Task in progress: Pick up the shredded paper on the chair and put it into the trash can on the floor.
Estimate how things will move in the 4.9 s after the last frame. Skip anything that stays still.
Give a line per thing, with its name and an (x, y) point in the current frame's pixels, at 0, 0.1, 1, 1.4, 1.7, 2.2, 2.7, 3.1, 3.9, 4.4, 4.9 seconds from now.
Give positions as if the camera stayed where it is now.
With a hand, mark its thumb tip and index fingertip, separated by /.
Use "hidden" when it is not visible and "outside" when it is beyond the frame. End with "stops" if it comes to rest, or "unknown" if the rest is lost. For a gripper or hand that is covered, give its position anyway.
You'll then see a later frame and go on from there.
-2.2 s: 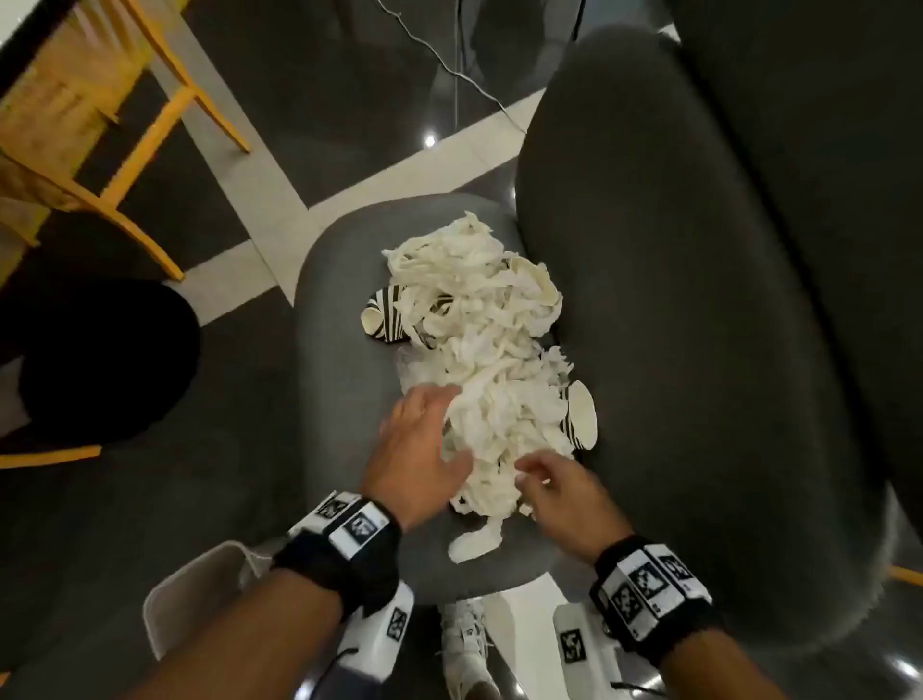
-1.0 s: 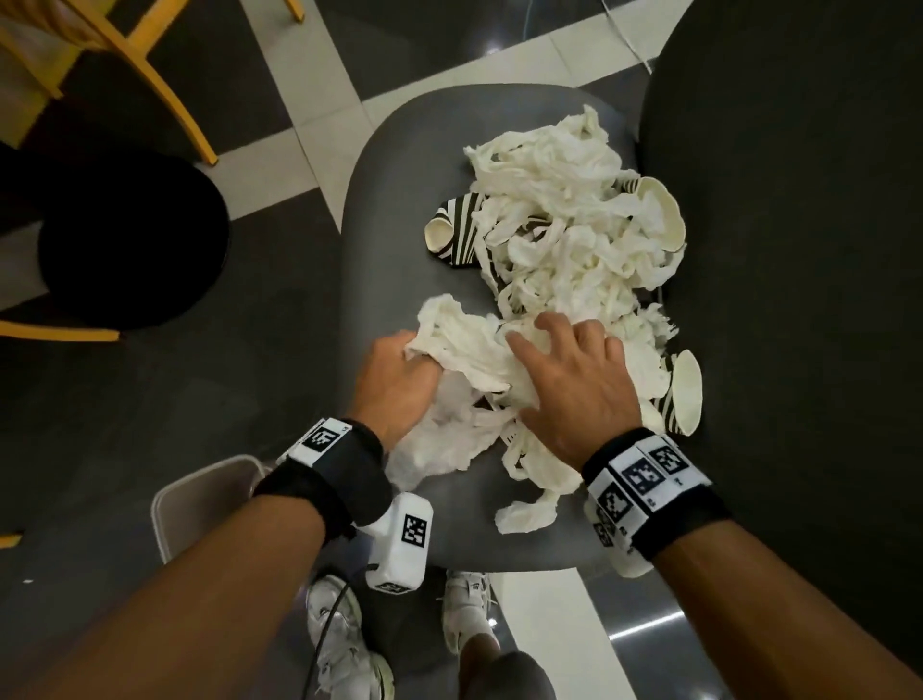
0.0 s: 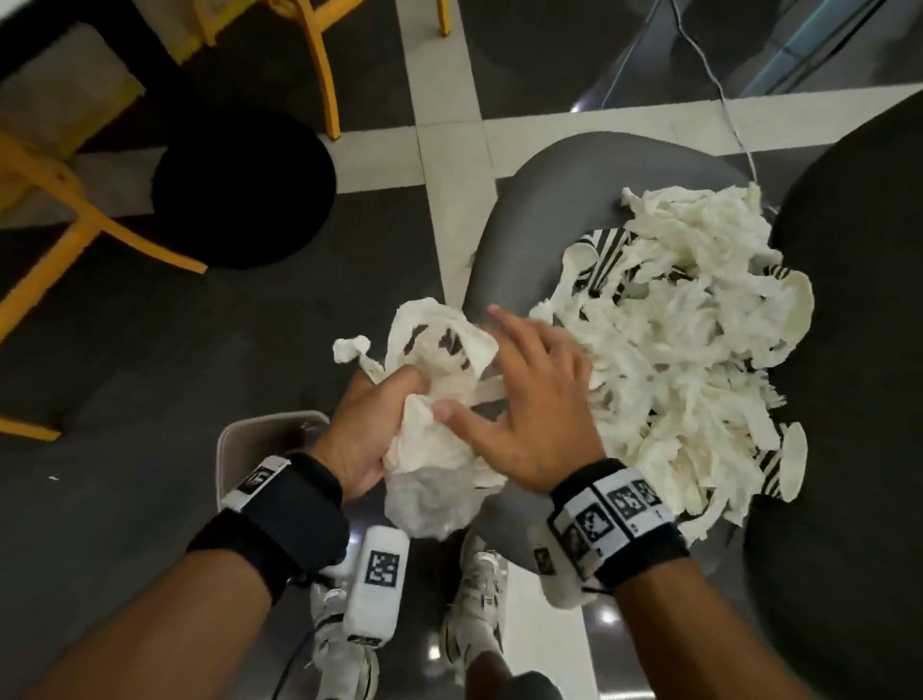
beige trash can: (271, 459) (271, 459) (271, 459) (271, 459) (271, 459) (276, 460) (284, 439) (281, 433) (299, 445) (300, 472) (304, 455)
wad of white shredded paper: (430, 416) (399, 420) (232, 501) (271, 455) (289, 465) (311, 445) stops
crumpled clear plastic wrap: hidden hidden hidden hidden (289, 523) (289, 523) (358, 509) (332, 489) (176, 462) (178, 499) hidden
small white paper scrap: hidden hidden (416, 444) (416, 444) (416, 444) (416, 444) (416, 444) (381, 429) (281, 388) hidden hidden
left hand: (426, 379)/(447, 375) (394, 382)/(407, 374) (217, 482)/(228, 465) (247, 467)/(246, 452) (239, 480)/(238, 447) (216, 490)/(214, 481) (232, 474)/(232, 473) (228, 466)/(227, 466) (246, 476)/(246, 460) (234, 491)/(232, 471) (480, 412)/(489, 381)
right hand: (437, 402)/(472, 327) (477, 416)/(499, 345) (211, 482)/(201, 466) (262, 457)/(274, 431) (286, 471)/(275, 444) (385, 477)/(385, 468) (391, 522)/(398, 515) (382, 457)/(384, 438) (285, 425)/(279, 416) (283, 493)/(282, 473) (556, 425)/(547, 412)

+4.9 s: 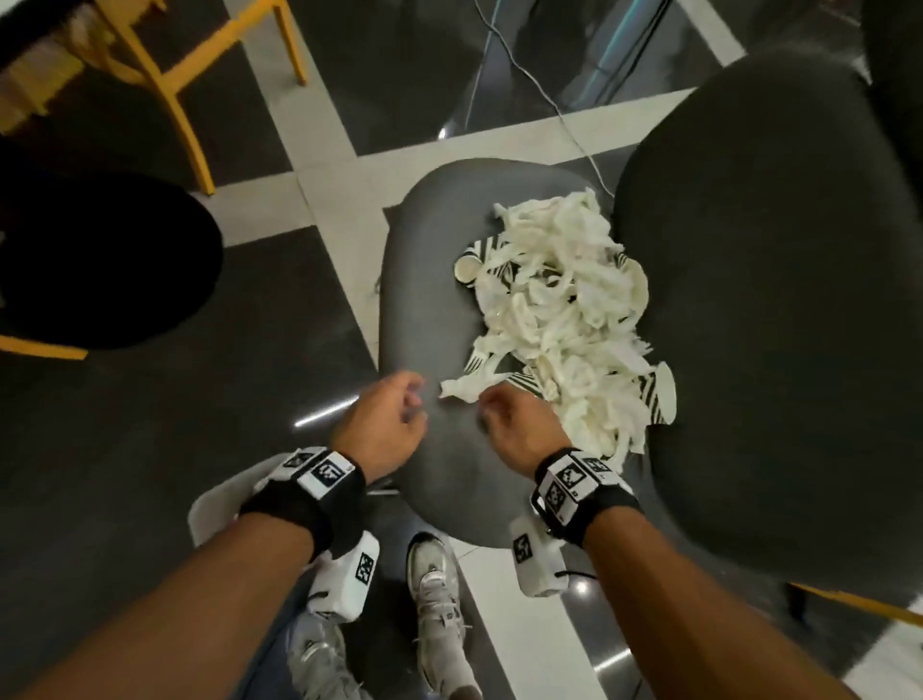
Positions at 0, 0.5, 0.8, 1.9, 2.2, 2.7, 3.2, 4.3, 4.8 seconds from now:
beige trash can: (238, 502) (238, 502) (238, 502) (238, 502) (238, 502) (238, 502) (238, 502) (119, 522) (127, 500)
zebra-striped paper cup: (522, 384) (530, 399) (502, 375) (350, 421) (280, 451) (188, 530) (229, 527) (185, 497) (185, 497)
zebra-striped paper cup: (659, 394) (681, 368) (663, 376) (434, 430) (323, 477) (242, 539) (261, 533) (173, 511) (173, 511)
tangle of white paper strips: (591, 426) (591, 426) (575, 419) (402, 442) (299, 449) (232, 497) (254, 508) (277, 480) (277, 480)
left hand: (422, 417)/(423, 389) (528, 421)/(535, 379) (500, 384)/(517, 359) (362, 431)/(365, 406) (298, 449)/(314, 441) (210, 525)/(206, 526) (212, 547)/(194, 530) (87, 574)/(83, 577) (90, 547)/(85, 548)
right hand: (488, 411)/(479, 403) (638, 413)/(638, 386) (657, 399)/(664, 369) (417, 433)/(426, 414) (300, 449)/(309, 445) (223, 518)/(231, 514) (257, 509)/(242, 480) (258, 470)/(248, 459) (267, 450)/(270, 434)

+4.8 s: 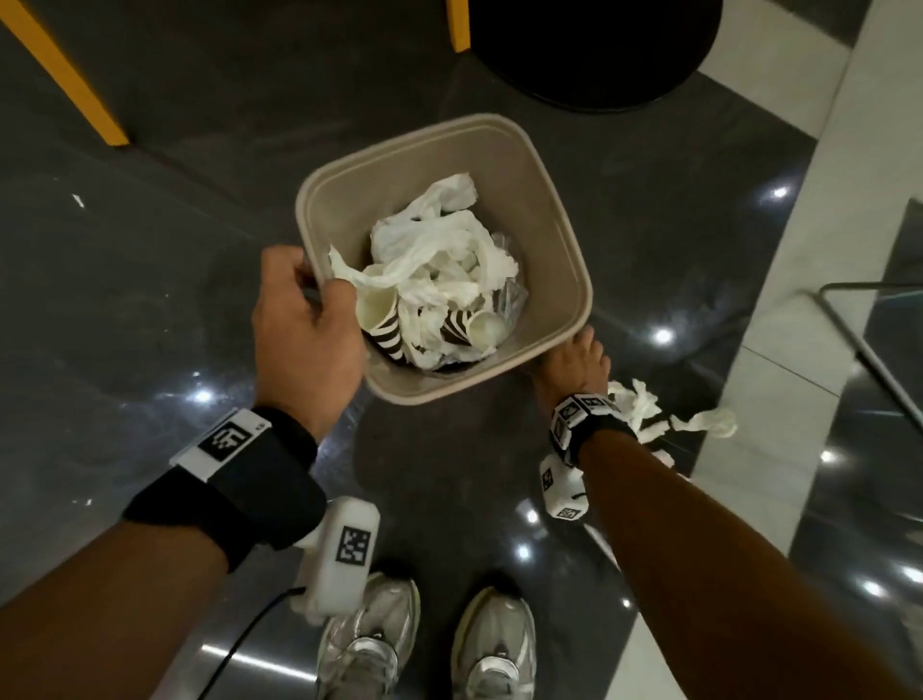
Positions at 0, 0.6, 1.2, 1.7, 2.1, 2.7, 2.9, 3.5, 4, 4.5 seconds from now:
beige trash can: (444, 260) (556, 285) (565, 288) (513, 404) (595, 492) (750, 524) stops
white paper scraps with a straw: (656, 413) (671, 403) (654, 400) (685, 345) (527, 455) hidden hidden hidden hidden hidden
handful of white paper strips: outside outside outside outside outside (869, 546) (850, 547) outside outside outside
left hand: (334, 275)/(328, 270) (453, 284)/(449, 277) (473, 288)/(465, 288) (434, 421)/(421, 426) (508, 472)/(507, 441) outside outside outside outside unknown
right hand: (544, 352)/(560, 336) (646, 416)/(651, 401) (649, 420)/(652, 419) (742, 423)/(763, 430) (545, 530)/(559, 477) unknown

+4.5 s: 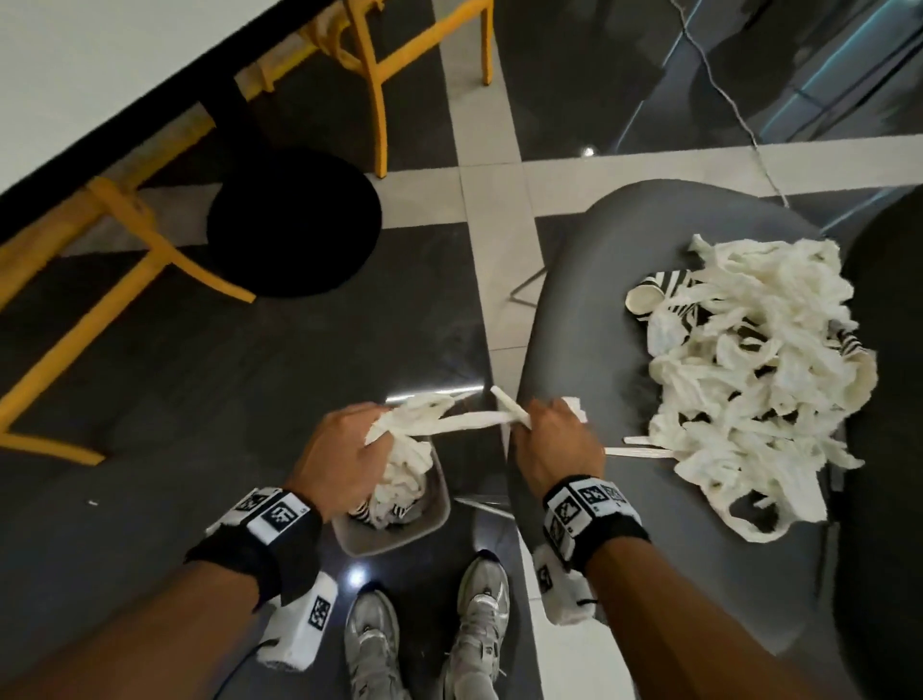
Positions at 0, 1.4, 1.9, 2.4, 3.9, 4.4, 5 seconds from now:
handful of white paper strips: (408, 440) (405, 461) (405, 461) hidden hidden hidden hidden
clump of white shredded paper: (750, 469) (750, 469) (750, 469) (702, 463) (365, 487) (375, 488) (389, 468)
bunch of long white paper strips: hidden hidden hidden hidden (601, 467) (601, 467) (648, 455)
left hand: (384, 435)/(402, 433) (439, 375)/(451, 366) (672, 472)/(663, 424) (639, 457)/(625, 455) (369, 495)/(369, 490) (356, 504)/(356, 474) (641, 478)/(648, 399)
right hand: (510, 422)/(519, 420) (541, 439)/(529, 431) (738, 508)/(749, 452) (703, 493)/(696, 475) (354, 453)/(365, 444) (389, 480)/(395, 474) (675, 454)/(663, 451)

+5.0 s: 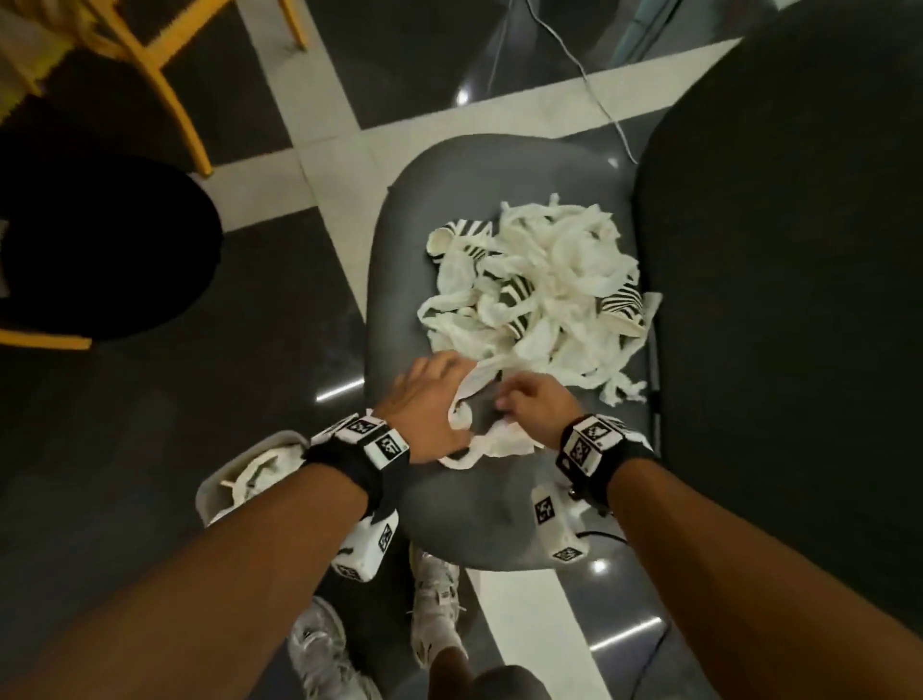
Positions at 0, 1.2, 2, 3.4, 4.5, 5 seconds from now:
beige trash can: (254, 481) (254, 481) (254, 481) (254, 481) (254, 522) (249, 504)
bunch of long white paper strips: (483, 411) (414, 408) (151, 447) (243, 501) (250, 522) (254, 493)
left hand: (475, 436)/(473, 360) (393, 412)/(398, 382) (133, 464)/(156, 471) (216, 523)/(200, 509) (219, 548)/(202, 552) (219, 539)/(201, 525)
right hand: (505, 404)/(493, 405) (437, 371)/(426, 339) (328, 427)/(336, 429) (247, 491)/(231, 478) (186, 484)/(203, 475) (256, 528)/(258, 517)

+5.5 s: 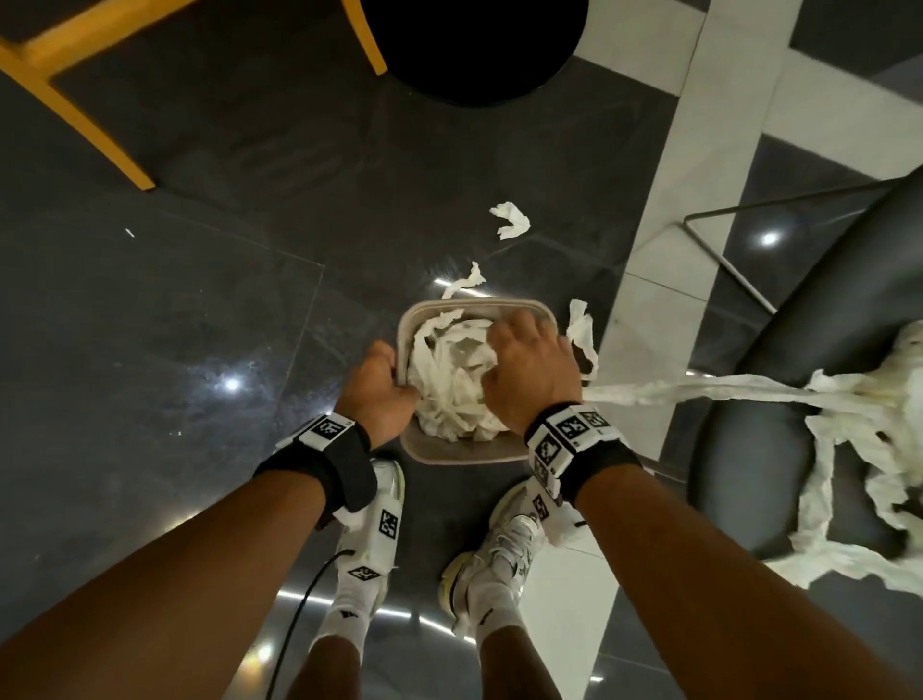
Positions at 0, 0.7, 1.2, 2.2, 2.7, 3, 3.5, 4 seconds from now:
beige trash can: (480, 381) (505, 366) (475, 353) (403, 211) (422, 180) (432, 183) (444, 194) (469, 299)
bunch of long white paper strips: (459, 372) (505, 343) (463, 348) (425, 200) stops
curled white paper scrap: (509, 219) (509, 219) (509, 219) (509, 219) (494, 244) (532, 263) (548, 312) hidden
short white paper strip: (581, 335) (581, 335) (581, 335) (581, 335) (581, 335) (581, 335) (535, 348) hidden
left hand: (417, 388)/(402, 373) (431, 374)/(432, 357) (424, 376)/(397, 358) (343, 239)/(334, 237) (358, 193)/(354, 200) (374, 196)/(370, 196) (392, 216)/(385, 214) (391, 322)/(381, 319)
right hand: (496, 370)/(494, 337) (415, 301)/(403, 344) (503, 382)/(493, 346) (448, 313)/(433, 292) (499, 240)/(504, 224) (543, 271)/(552, 266) (545, 324)/(549, 326) (417, 302)/(440, 277)

